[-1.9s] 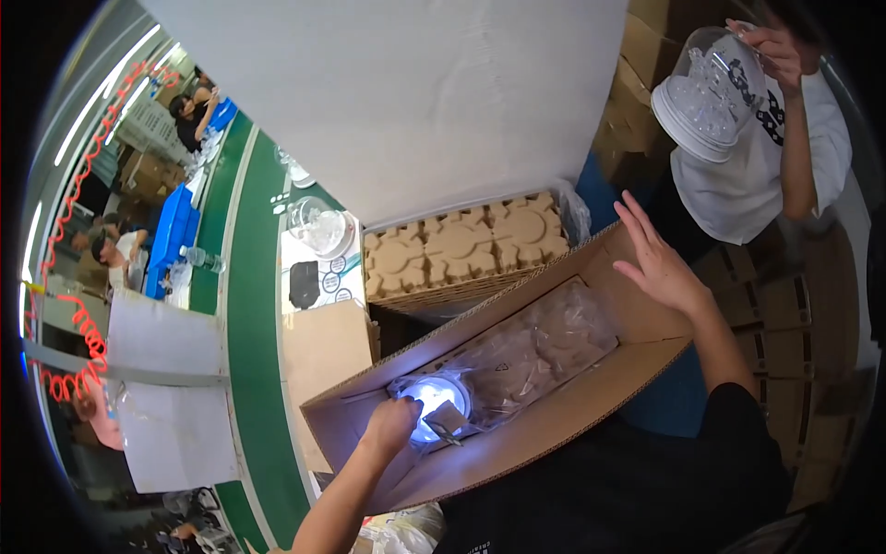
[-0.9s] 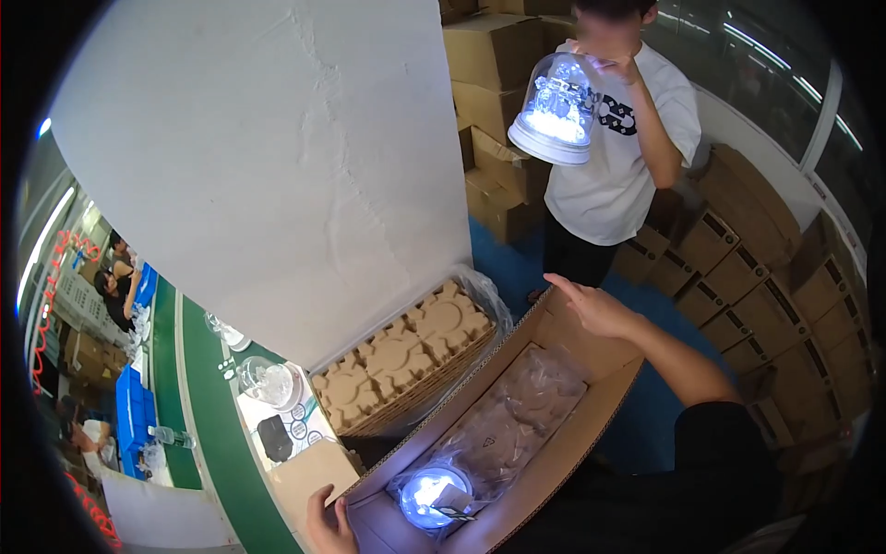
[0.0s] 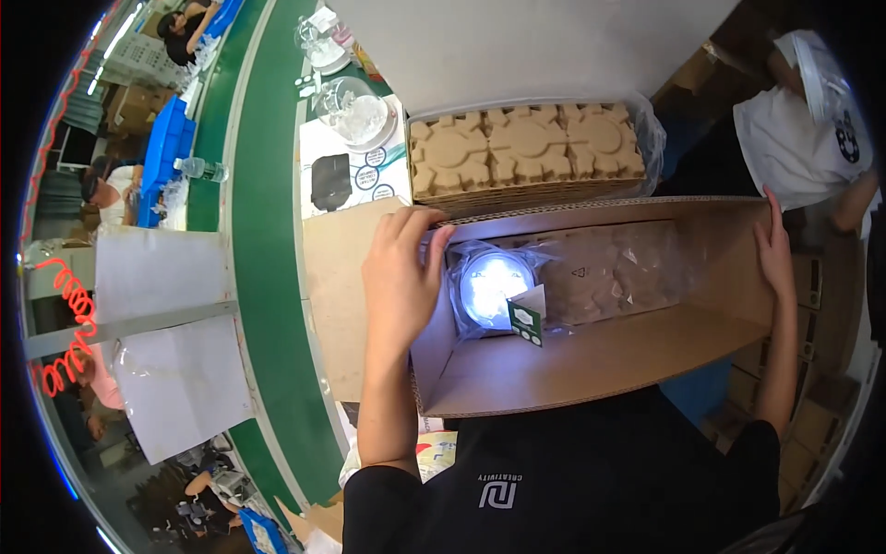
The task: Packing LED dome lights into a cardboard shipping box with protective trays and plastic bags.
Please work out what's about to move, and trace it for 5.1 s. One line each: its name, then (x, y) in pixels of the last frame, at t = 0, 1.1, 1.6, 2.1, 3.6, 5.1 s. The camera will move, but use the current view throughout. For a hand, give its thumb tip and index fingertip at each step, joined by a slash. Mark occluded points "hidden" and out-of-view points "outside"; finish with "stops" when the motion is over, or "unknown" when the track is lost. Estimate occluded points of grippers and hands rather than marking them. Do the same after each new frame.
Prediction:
long open cardboard shipping box: (588, 298) (579, 292) (568, 260) (569, 250) (591, 280) (591, 280)
LED dome light with green tag: (324, 44) (324, 44) (325, 51) (309, 56) (540, 164) (623, 281)
left hand: (444, 225)/(436, 217) (270, 96)/(273, 94) (301, 37)/(298, 19) (286, 42)/(283, 41) (309, 100)/(335, 78) (640, 280)/(613, 190)
right hand: (762, 221)/(766, 184) (673, 326)/(669, 325) (678, 256)/(669, 272) (668, 250)/(662, 262) (575, 283)/(568, 258) (704, 257)/(677, 235)

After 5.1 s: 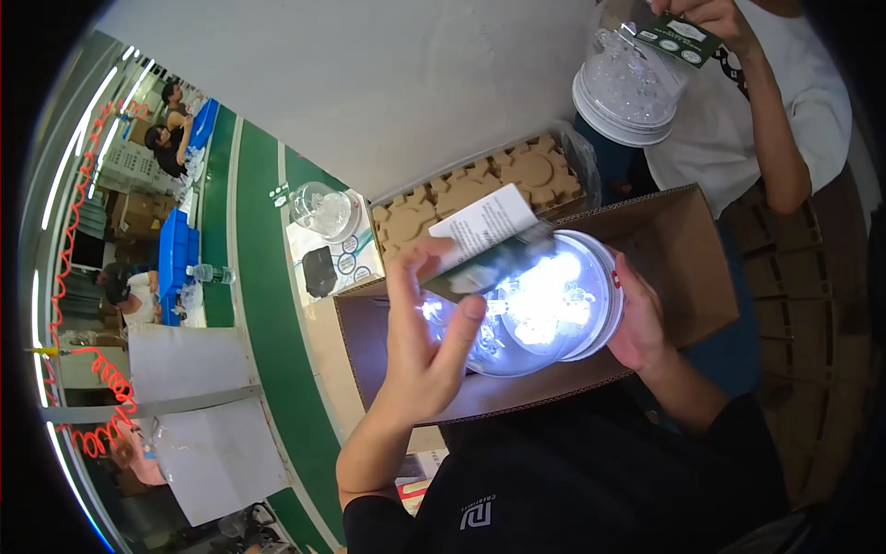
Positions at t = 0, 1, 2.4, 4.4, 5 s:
LED dome light with green tag: (540, 302) (545, 320) (535, 313) (542, 307) (543, 305)
clear plastic liner bag: (616, 300) (616, 300) (613, 299) (582, 296) (601, 288)
left hand: (479, 299)/(434, 241) (554, 293)/(555, 262) (545, 323)/(563, 318) (532, 346)/(541, 328) (547, 320)/(554, 291)
right hand: (618, 255)/(586, 244) (616, 292)/(602, 266) (594, 342)/(579, 340) (582, 252)/(590, 271) (601, 336)/(596, 327)

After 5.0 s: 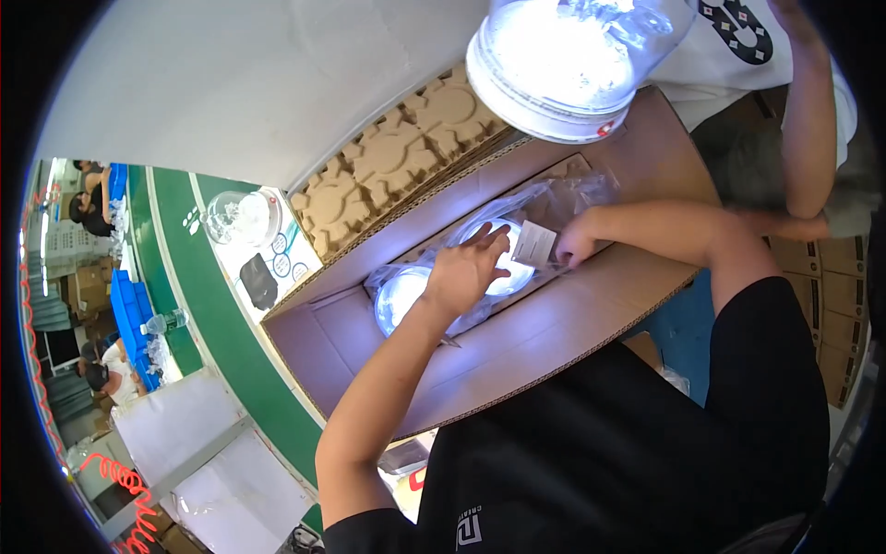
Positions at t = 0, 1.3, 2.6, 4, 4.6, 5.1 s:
LED dome light with green tag: (565, 61) (565, 61) (628, 176) (698, 210) (615, 191) (610, 159)
clear plastic liner bag: (556, 215) (526, 232) (439, 270) (439, 270) (520, 253) (516, 218)
left hand: (504, 272)/(505, 237) (435, 296)/(439, 274) (529, 164)/(583, 170) (576, 281)/(588, 283) (515, 241)/(522, 233) (577, 231)/(599, 209)
right hand: (571, 267)/(562, 259) (541, 273)/(542, 255) (725, 314)/(732, 252) (804, 152)/(746, 95) (646, 176)/(624, 132) (643, 80)/(636, 70)

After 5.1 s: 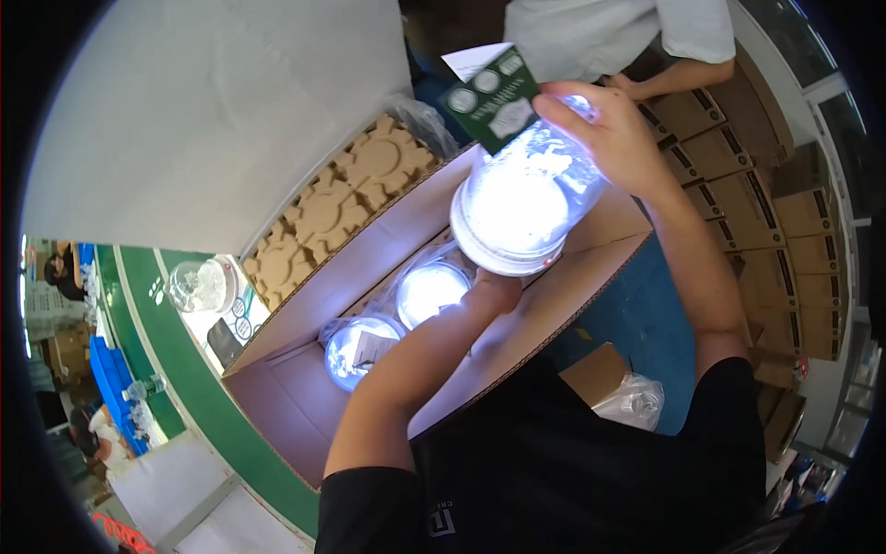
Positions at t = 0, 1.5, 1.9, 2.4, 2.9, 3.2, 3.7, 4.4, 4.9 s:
LED dome light with green tag: (526, 191) (517, 197) (533, 207) (529, 234) (503, 239) (494, 248) (493, 246) (508, 250) (503, 245)
clear plastic liner bag: (450, 260) (398, 285) (422, 273) (488, 283) (487, 291) (483, 296) (430, 262) stops
left hand: (512, 263)/(531, 238) (565, 251)/(571, 234) (492, 272)/(515, 256) (472, 248)/(487, 214) (457, 251)/(468, 211) (456, 260)/(469, 243) (462, 278)/(457, 224) (494, 265)/(487, 275) (468, 322)/(470, 307)
right hand: (528, 112)/(527, 100) (519, 126)/(515, 116) (536, 152)/(529, 126) (539, 221)/(531, 181) (515, 233)/(514, 202) (521, 261)/(520, 235) (509, 262)/(498, 227) (507, 247)/(487, 234) (536, 283)/(513, 281)

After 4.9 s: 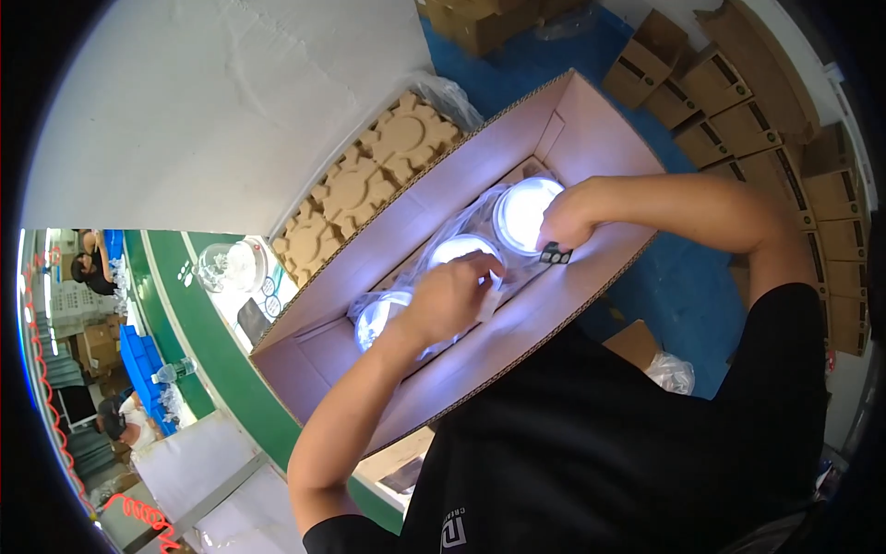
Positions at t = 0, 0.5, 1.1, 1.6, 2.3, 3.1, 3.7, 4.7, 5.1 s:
long open cardboard shipping box: (464, 263) (464, 263) (462, 271) (455, 281) (482, 280) (485, 286) (476, 279) stops
LED dome light with green tag: (464, 263) (460, 267) (476, 277) stops
LED dome light with green tag: (532, 215) (510, 210) stops
clear plastic liner bag: (478, 224) (478, 224) (478, 224) (478, 224) (478, 224) (478, 224) (459, 229) (463, 223) (457, 218)
left hand: (496, 290)/(498, 274) (487, 290)/(481, 258) (267, 402)/(249, 381) (318, 410)/(281, 385) (430, 478)/(386, 473) (589, 426)/(591, 420) (594, 402)/(595, 397) stops
right hand: (566, 253)/(543, 251) (549, 192)/(509, 176) (634, 167)/(629, 135) (632, 142)/(619, 121) (564, 94)/(543, 87) (483, 149)/(470, 153) (466, 168)/(472, 171) (492, 165)/(493, 166) (481, 164)/(490, 161)

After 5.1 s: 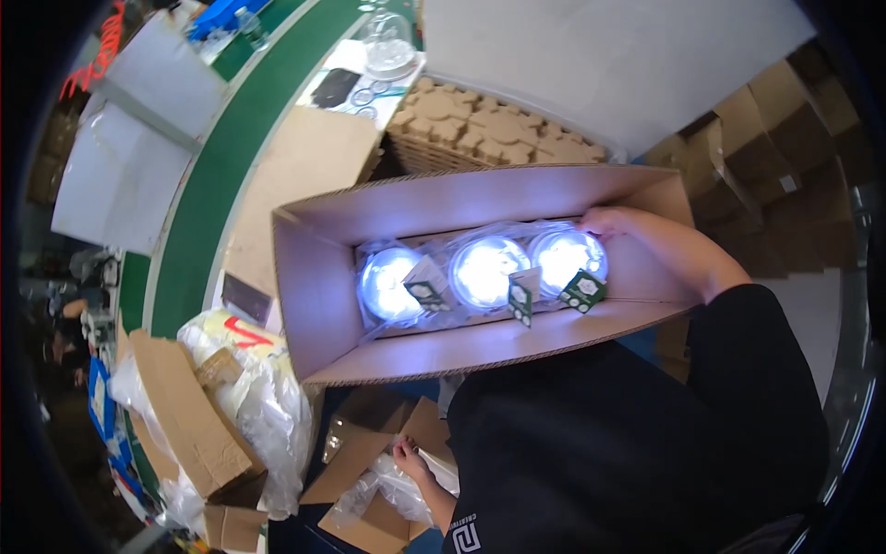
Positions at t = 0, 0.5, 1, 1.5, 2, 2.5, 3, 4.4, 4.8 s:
long open cardboard shipping box: (485, 274) (485, 274) (485, 274) (485, 274) (485, 274) (485, 274) (485, 274) (447, 354) (472, 326)
LED dome light with green tag: (569, 260) (569, 260) (583, 262) (578, 261) (580, 264) (578, 262) (584, 262) (564, 287) (564, 287)
clear plastic liner bag: (523, 231) (516, 234) (520, 233) (523, 240) (519, 242) (516, 240) (540, 235) (530, 273) (530, 273)
left hand: (402, 440)/(406, 437) (364, 446)/(364, 439) (578, 287)/(593, 259) (577, 284)/(591, 259) (576, 284)/(588, 263) (577, 281)/(589, 260) (580, 279)/(592, 256) (343, 516)/(337, 513) (151, 483)/(129, 472)
right hand: (571, 234)/(575, 241) (567, 227)/(569, 231) (568, 217)/(578, 221) (579, 232)/(571, 228) (580, 241)/(571, 240) (576, 236)/(567, 236) (610, 232)/(593, 226) (510, 445)/(487, 450) (513, 451)/(494, 452)

